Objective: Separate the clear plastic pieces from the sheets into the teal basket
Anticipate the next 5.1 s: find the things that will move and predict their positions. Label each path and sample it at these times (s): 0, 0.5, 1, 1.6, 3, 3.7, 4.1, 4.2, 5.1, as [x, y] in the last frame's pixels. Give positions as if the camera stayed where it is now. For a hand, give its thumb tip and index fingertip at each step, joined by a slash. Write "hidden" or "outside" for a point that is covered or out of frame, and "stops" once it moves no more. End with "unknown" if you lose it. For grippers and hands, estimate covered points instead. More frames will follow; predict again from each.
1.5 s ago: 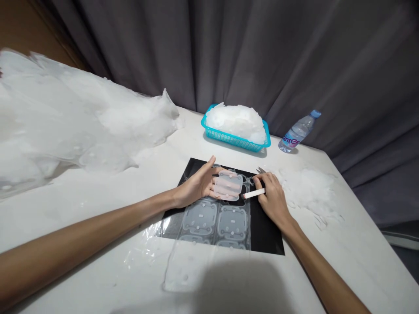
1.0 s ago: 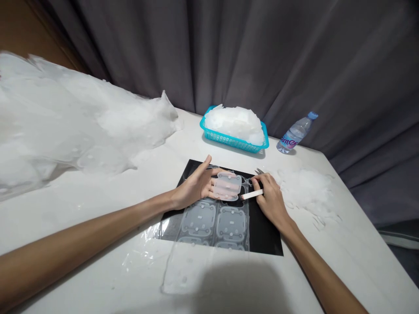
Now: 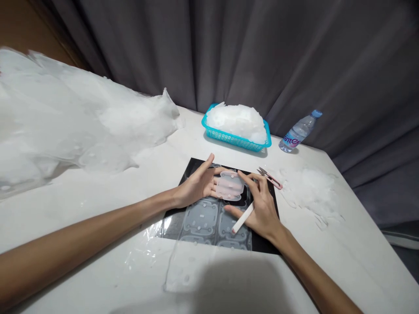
white-handled tweezers: [244, 216] [241, 216] [242, 216] [250, 212] [262, 214] [265, 217] [263, 213] [263, 213] [255, 227]
left hand: [215, 154]/[239, 173] [215, 154]/[239, 173] [215, 155]/[240, 173] [214, 154]/[239, 171] [231, 183]/[238, 174] [232, 195]/[239, 176] [235, 201]/[236, 184] [235, 204]/[235, 187] [237, 201]/[231, 185]
right hand: [228, 205]/[239, 172] [231, 200]/[241, 171] [231, 201]/[243, 171] [253, 196]/[249, 169] [248, 193]/[247, 196] [251, 193]/[247, 200] [245, 193]/[244, 199] [245, 193]/[244, 199] [238, 204]/[237, 203]

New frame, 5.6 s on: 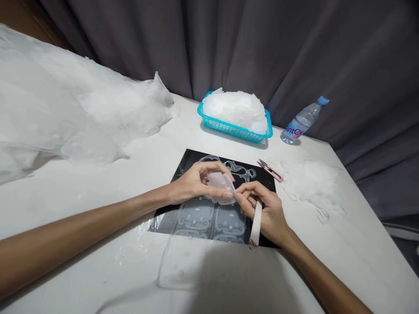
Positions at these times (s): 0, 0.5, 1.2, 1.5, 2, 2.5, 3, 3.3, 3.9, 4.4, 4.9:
clear square plastic piece: [221, 188] [226, 195] [224, 197] [225, 195] [224, 189] stops
white-handled tweezers: [257, 222] [262, 205] [244, 188] stops
pink thread snips: [270, 170] [270, 170] [270, 170] [270, 166] [249, 182] [244, 185] [243, 186] [243, 187] [251, 184] [244, 186] [270, 168]
left hand: [233, 198]/[231, 184] [233, 198]/[232, 193] [235, 195]/[234, 194] [234, 195]/[234, 192] [232, 190]/[231, 187] [232, 187]/[230, 185] stops
right hand: [237, 197]/[236, 196] [245, 188]/[245, 190] [268, 171]/[268, 168] [276, 166]/[271, 170] [251, 187]/[243, 181] [249, 191]/[237, 182] [248, 193]/[236, 183] [248, 192]/[235, 182] [251, 187]/[238, 179] [249, 191]/[236, 182] [269, 168]/[263, 163]

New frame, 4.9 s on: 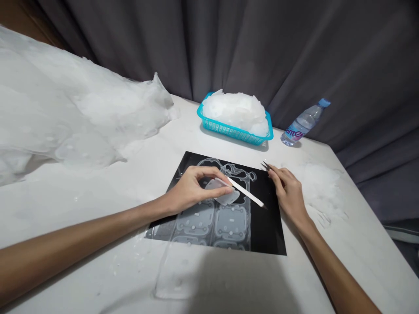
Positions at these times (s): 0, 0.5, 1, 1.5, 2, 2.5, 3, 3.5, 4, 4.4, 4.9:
clear square plastic piece: [223, 192] [222, 192] [223, 195] [224, 199] [224, 196] [225, 194] [229, 193] [230, 194] [229, 191] [228, 188] [218, 162]
white-handled tweezers: [247, 193] [247, 193] [247, 193] [247, 193] [246, 192] [254, 176] [256, 176] [256, 177] [257, 179] [257, 179] [266, 167]
left hand: [233, 191]/[230, 188] [231, 188]/[229, 177] [227, 196]/[228, 186] [228, 195]/[234, 182] [228, 188]/[229, 172] [229, 186]/[230, 177] [235, 216]/[240, 174] [233, 211]/[241, 177] [234, 210]/[240, 174] [233, 207]/[235, 167] [227, 176]/[219, 148]
right hand: [271, 172]/[265, 166] [270, 173]/[269, 167] [239, 201]/[232, 190] [243, 190]/[242, 181] [246, 195]/[249, 194] [256, 182]/[256, 181] [245, 191]/[241, 190] [252, 183]/[243, 186] [258, 180]/[260, 178] [261, 182]/[261, 183] [263, 172]/[264, 177]

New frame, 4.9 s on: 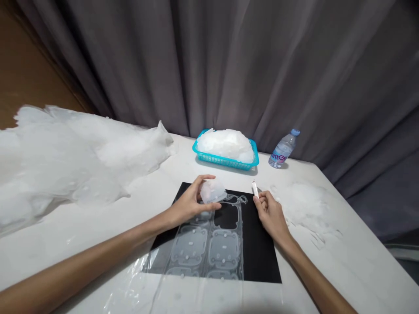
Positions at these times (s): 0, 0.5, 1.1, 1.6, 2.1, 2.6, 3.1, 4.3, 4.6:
clear square plastic piece: [200, 216] [200, 216] [200, 216] [200, 216] [200, 216] [200, 216] [200, 216] [202, 205] [192, 232]
clear molded plastic sheet: [205, 264] [205, 264] [205, 264] [205, 264] [205, 264] [205, 264] [205, 264] [197, 258] [201, 260]
white-handled tweezers: [256, 192] [255, 190] [258, 215] [216, 241] [212, 243] [217, 249] [213, 258] [234, 209] [244, 209]
left hand: [221, 203]/[214, 178] [218, 128]/[215, 119] [197, 240]/[207, 213] [198, 245]/[204, 213] [199, 246]/[203, 216] [199, 246]/[203, 216] [199, 244]/[204, 215] [190, 204]/[192, 216] [200, 220]/[201, 219]
right hand: [255, 197]/[257, 201] [255, 196]/[256, 200] [239, 211]/[236, 212] [202, 235]/[200, 235] [201, 236]/[199, 237] [205, 238]/[200, 239] [202, 238]/[197, 232] [210, 206]/[205, 208] [219, 195]/[211, 212]

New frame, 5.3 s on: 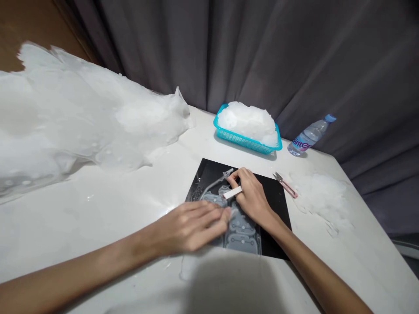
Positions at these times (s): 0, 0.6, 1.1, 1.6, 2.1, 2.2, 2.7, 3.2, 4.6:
clear square plastic piece: [213, 204] [218, 198] [222, 196] [228, 194] [233, 193] [235, 193] [251, 172] [269, 99] hidden
clear molded plastic sheet: [227, 230] [226, 232] [226, 232] [226, 232] [226, 232] [226, 232] [226, 231] [222, 222] [227, 206]
white-handled tweezers: [233, 192] [259, 189] [260, 186] [266, 184] [271, 183] [269, 185] [281, 176] [298, 93] [277, 214]
left hand: [224, 220]/[226, 222] [219, 179]/[221, 187] [209, 166]/[227, 181] [209, 165]/[230, 185] [223, 189]/[234, 199] [230, 214]/[233, 207] [228, 243]/[239, 205] [221, 218]/[239, 197] [240, 218]/[243, 195]
right hand: [231, 178]/[232, 184] [232, 187]/[232, 192] [234, 185]/[233, 186] [239, 182]/[239, 186] [242, 179]/[243, 183] [244, 178]/[244, 182] [261, 165]/[259, 168] [287, 94]/[280, 102] [251, 209]/[249, 211]

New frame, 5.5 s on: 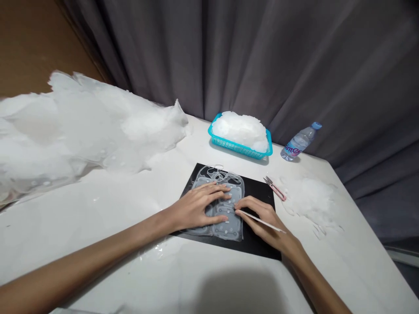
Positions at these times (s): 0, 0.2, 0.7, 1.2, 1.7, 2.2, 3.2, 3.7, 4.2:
clear square plastic piece: [230, 195] [230, 195] [230, 195] [246, 173] [215, 204] [216, 209] [217, 211] [217, 207] [218, 206]
white-handled tweezers: [261, 221] [256, 222] [249, 226] [281, 202] [250, 208] [249, 204] [259, 210] stops
left hand: [227, 221]/[231, 198] [227, 221]/[231, 198] [227, 220]/[230, 187] [222, 198]/[228, 192] [223, 199]/[223, 200] [224, 205]/[227, 208] [225, 209]/[226, 209] [226, 201]/[224, 206] [226, 194]/[228, 205]
right hand: [239, 212]/[236, 213] [236, 213]/[232, 214] [234, 208]/[225, 201] [260, 184]/[253, 178] [233, 190]/[229, 194] [239, 186]/[237, 192] [253, 190]/[248, 186] stops

